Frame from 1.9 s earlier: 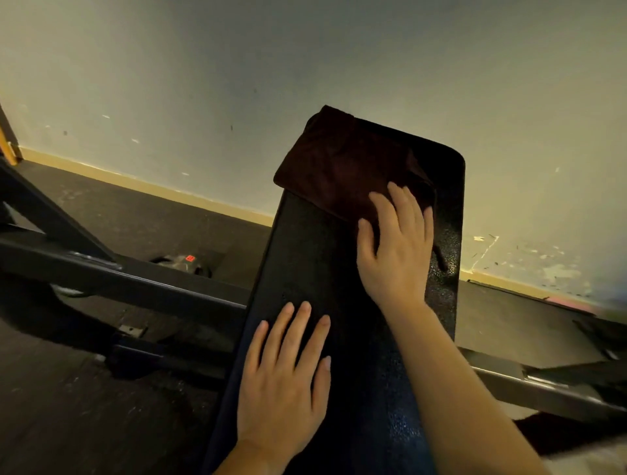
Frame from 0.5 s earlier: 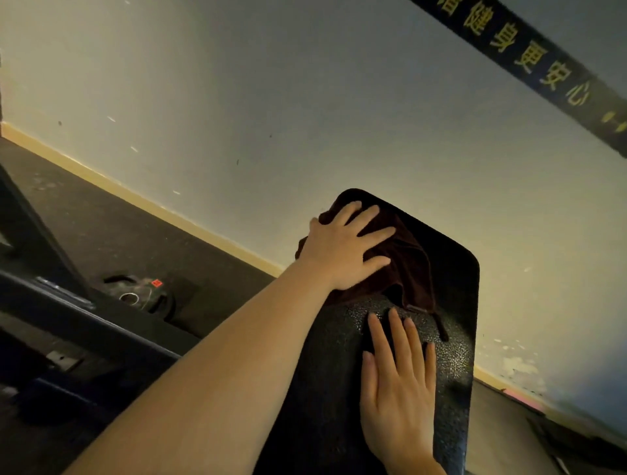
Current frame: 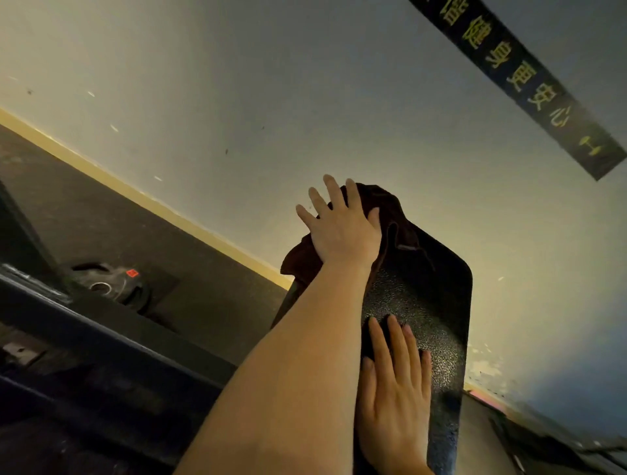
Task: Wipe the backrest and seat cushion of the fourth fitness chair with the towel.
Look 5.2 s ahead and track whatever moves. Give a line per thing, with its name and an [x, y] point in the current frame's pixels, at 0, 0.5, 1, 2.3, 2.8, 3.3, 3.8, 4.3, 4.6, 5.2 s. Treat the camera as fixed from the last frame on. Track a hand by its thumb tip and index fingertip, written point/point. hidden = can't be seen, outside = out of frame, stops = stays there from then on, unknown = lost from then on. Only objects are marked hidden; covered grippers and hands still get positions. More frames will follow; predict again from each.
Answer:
dark brown towel: [351, 233] [353, 238] [325, 283] [300, 328] [248, 444] outside outside outside outside outside
left hand: [372, 208]/[345, 179] [381, 235]/[373, 200] [369, 283]/[355, 234] [333, 310]/[316, 262] [282, 455]/[262, 385] outside/[221, 447] outside outside outside outside
right hand: [372, 351]/[376, 317] [372, 353]/[376, 316] [370, 356]/[379, 318] [366, 373]/[383, 325] [331, 455]/[360, 393] outside/[350, 420] outside/[345, 430] outside outside outside

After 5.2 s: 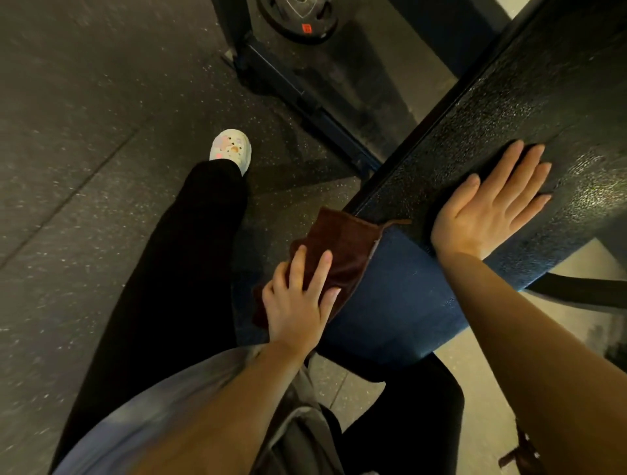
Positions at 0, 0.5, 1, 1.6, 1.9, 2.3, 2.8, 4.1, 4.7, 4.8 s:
dark brown towel: [321, 269] [317, 274] [414, 167] [574, 53] outside outside outside outside outside outside
left hand: [335, 284]/[320, 246] [337, 292]/[320, 250] [449, 175]/[435, 123] outside outside outside outside [549, 122]/[592, 73] [551, 120]/[595, 70] [552, 118]/[594, 72]
right hand: [482, 174]/[526, 150] [484, 174]/[526, 152] [475, 177]/[516, 150] [612, 121]/outside [614, 124]/outside [604, 124]/outside [610, 121]/outside outside outside outside

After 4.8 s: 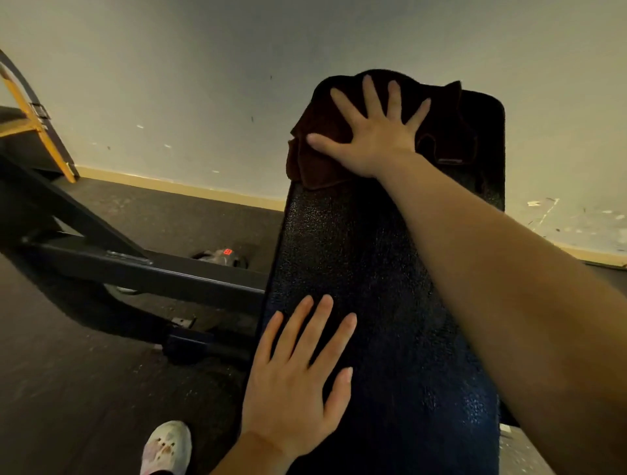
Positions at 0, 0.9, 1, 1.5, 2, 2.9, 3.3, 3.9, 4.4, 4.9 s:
dark brown towel: [377, 132] [438, 131] [437, 136] [427, 275] [445, 193] [434, 241] [421, 263] [502, 220] [439, 206] [421, 231]
right hand: [310, 137]/[336, 89] [379, 119]/[421, 83] [381, 122]/[419, 89] [385, 273]/[423, 244] [402, 165]/[434, 130] [407, 287]/[416, 232] [434, 305]/[425, 294] [472, 55]/[507, 48] [426, 216]/[421, 195] [381, 221]/[375, 189]

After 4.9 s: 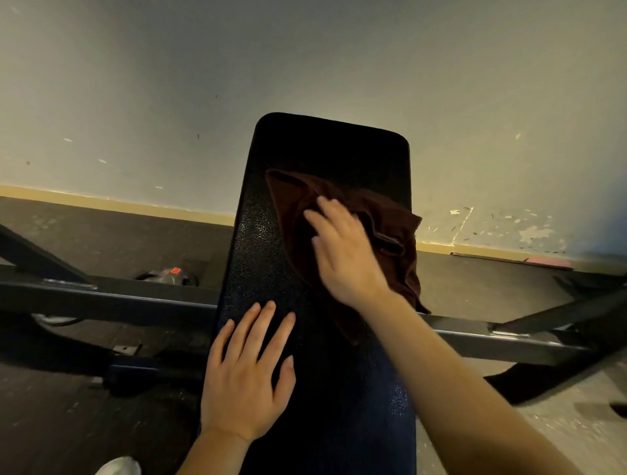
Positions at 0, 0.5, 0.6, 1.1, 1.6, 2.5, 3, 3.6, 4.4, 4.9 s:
dark brown towel: [348, 245] [359, 188] [359, 177] [348, 272] [354, 178] [354, 268] [339, 337] [295, 292] [357, 281] [358, 442]
left hand: [286, 359]/[286, 316] [285, 360]/[287, 315] [284, 358]/[288, 313] [285, 362]/[278, 329] [286, 360]/[285, 316] [282, 443]/[280, 394] outside/[249, 442] outside/[251, 434] outside/[251, 438] outside/[248, 442]
right hand: [317, 237]/[312, 210] [334, 158]/[345, 135] [332, 148]/[340, 126] [310, 263]/[325, 224] [323, 149]/[343, 123] [308, 267]/[331, 228] [277, 315]/[294, 266] [230, 305]/[249, 254] [320, 277]/[333, 239] [312, 437]/[330, 381]

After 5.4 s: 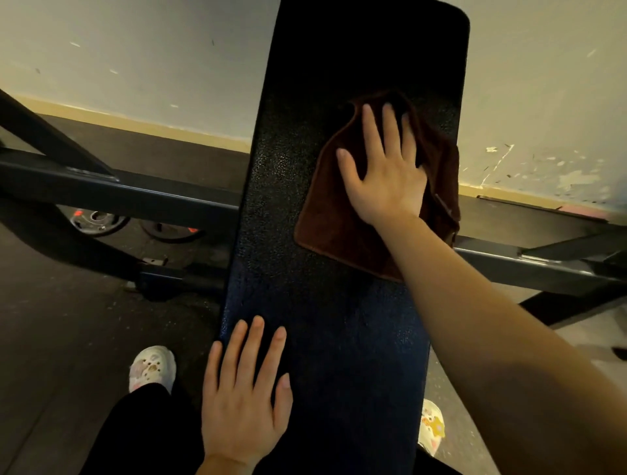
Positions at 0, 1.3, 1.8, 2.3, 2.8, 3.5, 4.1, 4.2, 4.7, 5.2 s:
dark brown towel: [380, 186] [374, 236] [372, 319] [367, 205] [367, 321] [300, 280] [312, 336] [336, 293] [350, 399] [369, 301]
left hand: [282, 363]/[273, 323] [282, 359]/[275, 319] [280, 366]/[272, 324] [283, 364]/[274, 322] [281, 367]/[267, 321] [223, 469]/[232, 445] outside/[262, 426] outside/[258, 436] outside/[250, 450] outside/[262, 441]
right hand: [344, 148]/[371, 104] [319, 229]/[336, 175] [334, 307]/[349, 265] [330, 161]/[360, 126] [336, 306]/[357, 267] [239, 262]/[265, 215] [276, 301]/[280, 253] [301, 259]/[310, 213] [317, 400]/[337, 348] [339, 251]/[359, 210]

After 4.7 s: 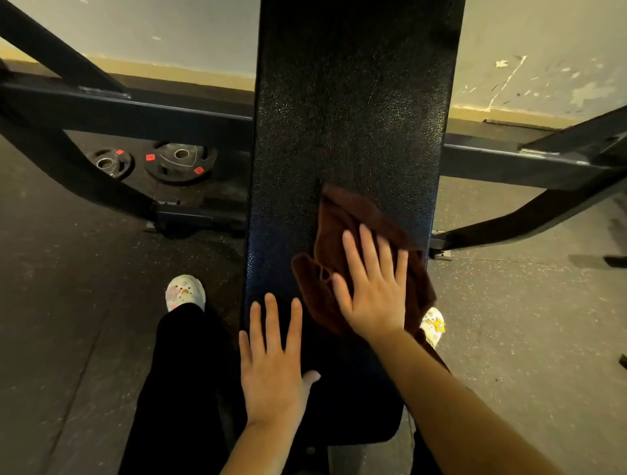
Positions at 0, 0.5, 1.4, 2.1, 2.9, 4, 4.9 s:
dark brown towel: [364, 269] [378, 188] [370, 232] [330, 277] [372, 272] [374, 262] [367, 304]
left hand: [323, 360]/[288, 298] [328, 412]/[294, 309] [327, 415]/[292, 309] [316, 403]/[288, 310] [336, 378]/[293, 296] [318, 396]/[296, 307] [318, 379]/[300, 329]
right hand: [337, 273]/[351, 231] [349, 141]/[366, 101] [337, 193]/[346, 153] [292, 289]/[283, 247] [355, 264]/[367, 227] [350, 263]/[363, 228] [348, 307]/[363, 271]

